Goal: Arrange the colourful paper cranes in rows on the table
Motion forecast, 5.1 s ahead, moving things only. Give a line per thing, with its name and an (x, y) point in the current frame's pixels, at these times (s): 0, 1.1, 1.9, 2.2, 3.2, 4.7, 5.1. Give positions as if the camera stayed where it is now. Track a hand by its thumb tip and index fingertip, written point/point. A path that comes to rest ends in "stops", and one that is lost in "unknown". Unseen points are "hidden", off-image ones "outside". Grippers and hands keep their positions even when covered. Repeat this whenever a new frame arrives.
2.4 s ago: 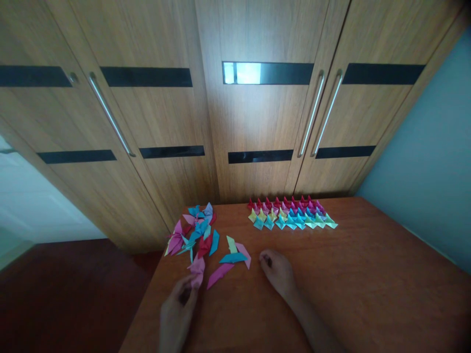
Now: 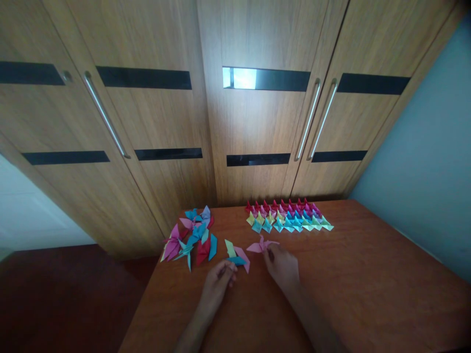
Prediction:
light pink paper crane: (262, 246) (264, 236) stops
red paper crane: (202, 252) (202, 252) (202, 252) (203, 248) (255, 285) (261, 261) (284, 240)
left hand: (235, 265)/(237, 273) (232, 264)/(234, 273) (200, 260)/(201, 256) (197, 259)/(198, 254) (253, 286)/(253, 297) (244, 273)/(242, 284) (244, 275)/(243, 285)
right hand: (268, 250)/(268, 254) (268, 244)/(271, 248) (272, 262)/(272, 271) (270, 261)/(271, 270) (260, 279)/(259, 281) (270, 266)/(269, 270) (290, 245)/(292, 248)

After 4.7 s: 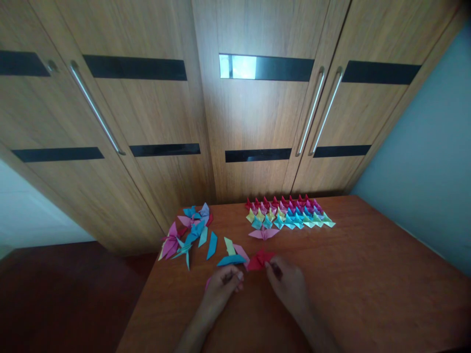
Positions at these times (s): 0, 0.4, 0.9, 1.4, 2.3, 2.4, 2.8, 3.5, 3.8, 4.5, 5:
red paper crane: (261, 260) (285, 237) (285, 232) stops
pale turquoise paper crane: (185, 248) (185, 248) (185, 248) (185, 248) (185, 249) (185, 249) (187, 257) (249, 270) (254, 277) (257, 281) (253, 269)
left hand: (243, 272)/(241, 284) (243, 274)/(243, 284) (243, 273)/(242, 284) (243, 273)/(242, 284) (177, 254)/(174, 249) (182, 254)/(178, 249) (181, 258)/(181, 254) (245, 275)/(246, 274) (247, 276)/(250, 265) (248, 279)/(248, 288) (244, 272)/(242, 284)
right hand: (270, 264)/(269, 268) (291, 242)/(293, 246) (288, 236)/(291, 240) (288, 237)/(291, 241) (277, 254)/(278, 262) (277, 254)/(278, 262) (278, 254)/(278, 262) (251, 288)/(250, 274) (262, 276)/(256, 276) (270, 267)/(269, 268) (273, 257)/(271, 260)

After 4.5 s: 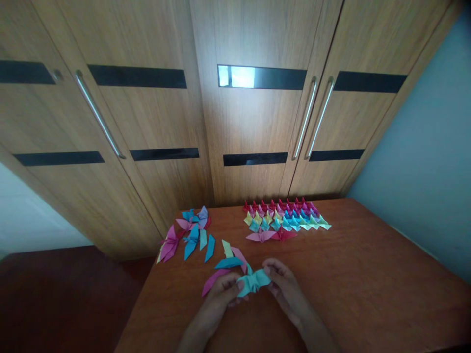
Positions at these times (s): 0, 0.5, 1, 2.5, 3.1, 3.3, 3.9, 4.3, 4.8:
pale turquoise paper crane: (253, 282) (249, 271) (249, 271) (304, 234) stops
left hand: (244, 281)/(245, 290) (240, 274)/(239, 286) (243, 275)/(242, 288) (243, 277)/(242, 290) (244, 278)/(243, 290) (244, 279)/(242, 289) (240, 276)/(240, 285) (192, 243)/(189, 234) (194, 242)/(192, 239)
right hand: (266, 269)/(265, 270) (270, 259)/(268, 263) (254, 276)/(252, 280) (306, 238)/(308, 242) (305, 238)/(308, 241) (304, 238)/(307, 241) (293, 244)/(293, 245) (274, 258)/(273, 264) (273, 258)/(274, 265)

